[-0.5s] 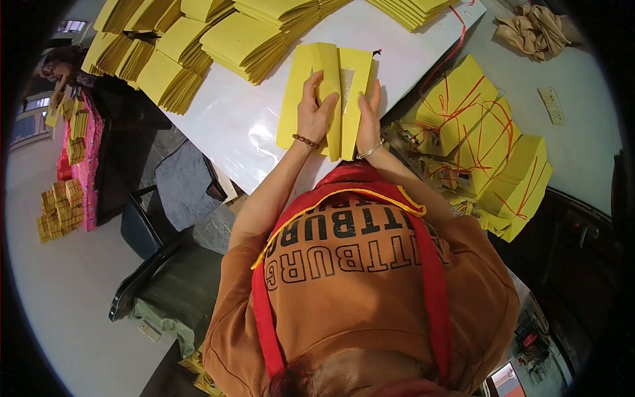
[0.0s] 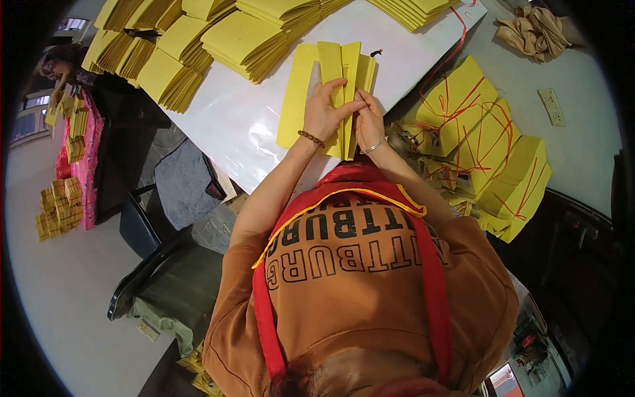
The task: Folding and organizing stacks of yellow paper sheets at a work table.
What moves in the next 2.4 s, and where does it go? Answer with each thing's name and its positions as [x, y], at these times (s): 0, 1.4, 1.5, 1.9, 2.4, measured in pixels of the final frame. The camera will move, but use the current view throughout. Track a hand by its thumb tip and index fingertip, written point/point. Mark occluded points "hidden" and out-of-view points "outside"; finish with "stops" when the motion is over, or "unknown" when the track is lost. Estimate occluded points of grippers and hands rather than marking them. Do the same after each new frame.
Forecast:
left hand: [360, 104]/[341, 83] [329, 89]/[319, 73] [325, 87]/[318, 70] [295, 78]/[288, 56] [281, 107]/[272, 85]
right hand: [360, 95]/[355, 86] [342, 98]/[344, 85] [343, 100]/[347, 84] [359, 102]/[341, 70] [379, 107]/[375, 91]

